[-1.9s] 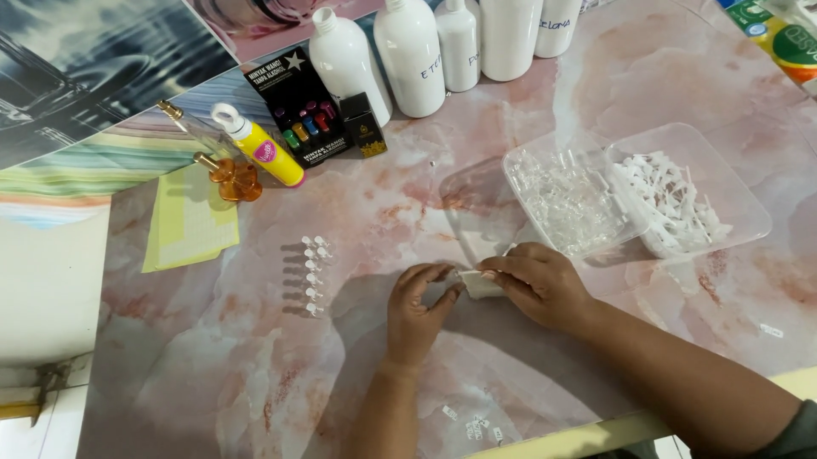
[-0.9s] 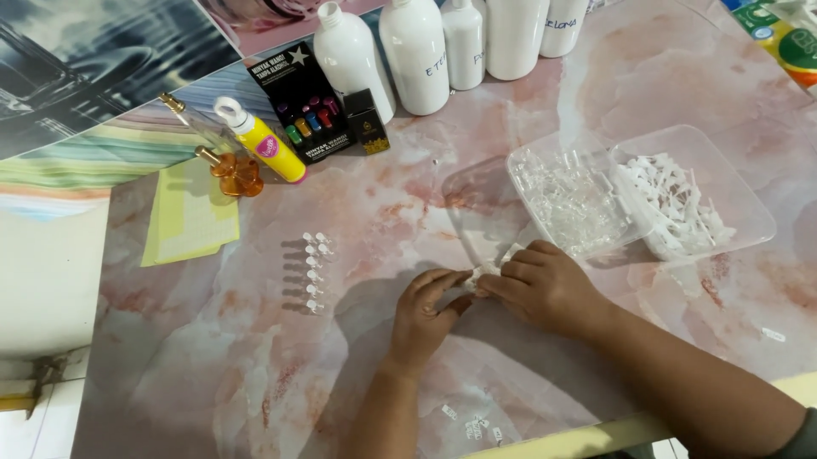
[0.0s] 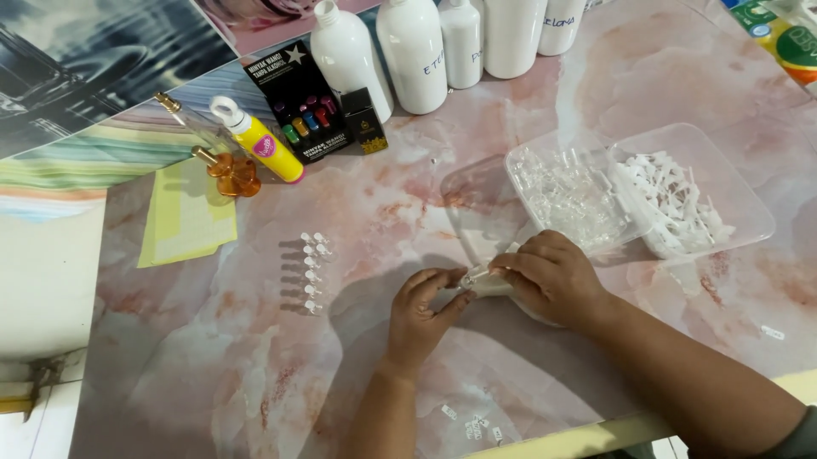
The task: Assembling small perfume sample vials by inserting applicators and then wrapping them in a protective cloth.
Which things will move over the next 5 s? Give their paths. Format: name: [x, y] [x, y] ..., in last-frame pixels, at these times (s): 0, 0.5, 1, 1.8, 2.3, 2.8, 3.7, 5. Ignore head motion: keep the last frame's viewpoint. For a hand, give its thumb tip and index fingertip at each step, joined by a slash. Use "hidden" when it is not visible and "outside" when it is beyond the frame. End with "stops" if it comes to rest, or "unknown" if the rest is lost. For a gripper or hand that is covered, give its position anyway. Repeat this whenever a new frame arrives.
left hand: [472, 292]/[465, 273] [469, 291]/[460, 271] [468, 287]/[459, 268] [470, 293]/[443, 253] [473, 291]/[453, 260] [474, 291]/[458, 271] [461, 278]/[448, 264] [474, 294]/[467, 276]
right hand: [499, 267]/[495, 261] [508, 257]/[505, 255] [493, 266]/[492, 261] [481, 280]/[475, 272] [482, 281]/[478, 271] [486, 277]/[479, 265] [496, 264]/[493, 259] [488, 280]/[482, 273]

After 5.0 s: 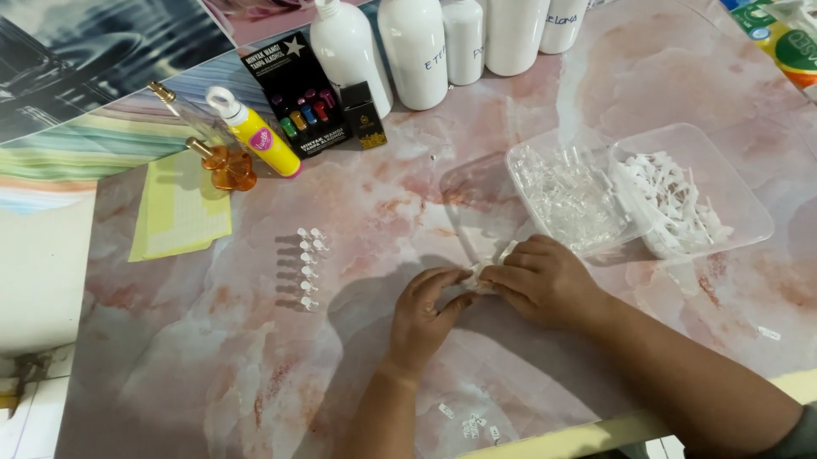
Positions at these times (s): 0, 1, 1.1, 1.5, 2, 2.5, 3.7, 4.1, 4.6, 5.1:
small clear glass vial: [468, 282] [454, 271] [429, 262] [421, 256] [446, 263] [451, 276] [467, 289] [478, 300] [471, 291] [473, 292]
white cloth: [488, 278] [488, 278] [488, 278] [488, 278] [488, 278] [524, 309] [500, 336] [506, 328] [497, 334] [525, 346]
thin white swab stick: hidden [471, 268] [479, 262] [457, 240] [436, 253] stops
left hand: [473, 293]/[467, 275] [457, 278]/[449, 256] [436, 267]/[428, 249] [412, 261]/[409, 238] [462, 280]/[435, 244] [464, 294]/[445, 252] [480, 307]/[461, 267] [489, 317]/[472, 271] [482, 311]/[464, 263] [486, 311]/[466, 264]
right hand: [487, 279]/[482, 271] [491, 268]/[487, 259] [500, 265]/[493, 254] [468, 257]/[457, 247] [474, 259]/[460, 241] [493, 280]/[490, 265] [475, 302]/[468, 293] [486, 292]/[481, 283] [484, 285]/[480, 278] [482, 277]/[482, 283]

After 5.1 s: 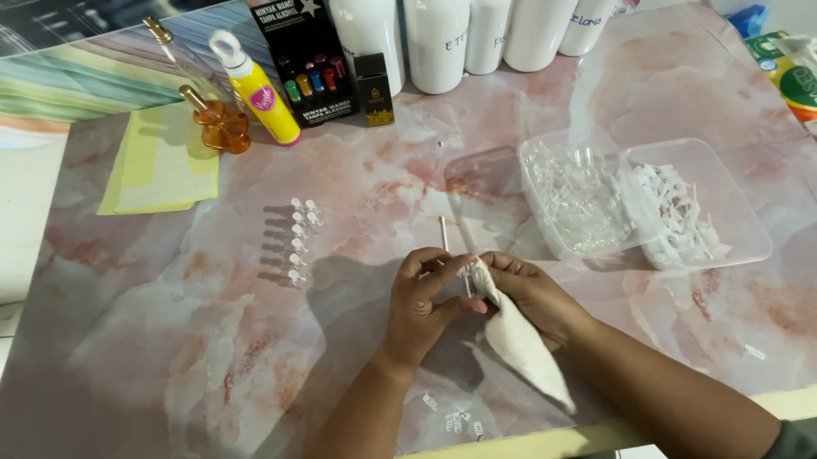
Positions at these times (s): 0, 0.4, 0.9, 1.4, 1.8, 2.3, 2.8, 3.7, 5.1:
small clear glass vial: [472, 282] [474, 283] [479, 298] [460, 274] [469, 274] [477, 282] [450, 270] hidden hidden
white cloth: [521, 342] [524, 336] [531, 341] [502, 330] [514, 331] [493, 324] [493, 291] [466, 297] [470, 275]
left hand: [483, 303]/[469, 252] [488, 303]/[473, 249] [486, 317]/[476, 263] [474, 286]/[457, 248] [486, 293]/[469, 256] [489, 305]/[476, 255] [470, 287]/[446, 243] [481, 288]/[475, 246] [461, 276]/[453, 255]
right hand: [481, 268]/[480, 275] [481, 274]/[474, 281] [488, 301]/[472, 300] [471, 288]/[468, 268] [471, 294]/[464, 281] [469, 258]/[452, 291] [504, 255]/[510, 227] [475, 265]/[471, 241] [482, 270]/[490, 250]

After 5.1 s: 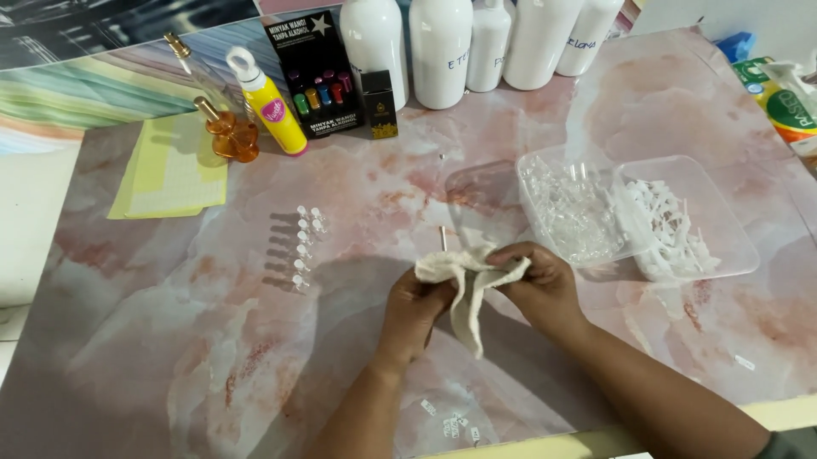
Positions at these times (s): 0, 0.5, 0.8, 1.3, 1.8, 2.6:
small clear glass vial: hidden hidden hidden [480, 274] [506, 259] [470, 266]
white cloth: [470, 283] [474, 283] [473, 281] [457, 266] [480, 273] [554, 305]
left hand: [461, 284]/[453, 264] [474, 284]/[471, 270] [444, 274]/[433, 266] [469, 283]/[468, 260] [487, 286]/[487, 270] [468, 280]/[460, 248]
right hand: [482, 279]/[489, 259] [474, 272]/[482, 251] [499, 273]/[495, 237] [477, 292]/[479, 269] [511, 258]/[507, 241] [475, 294]/[488, 260]

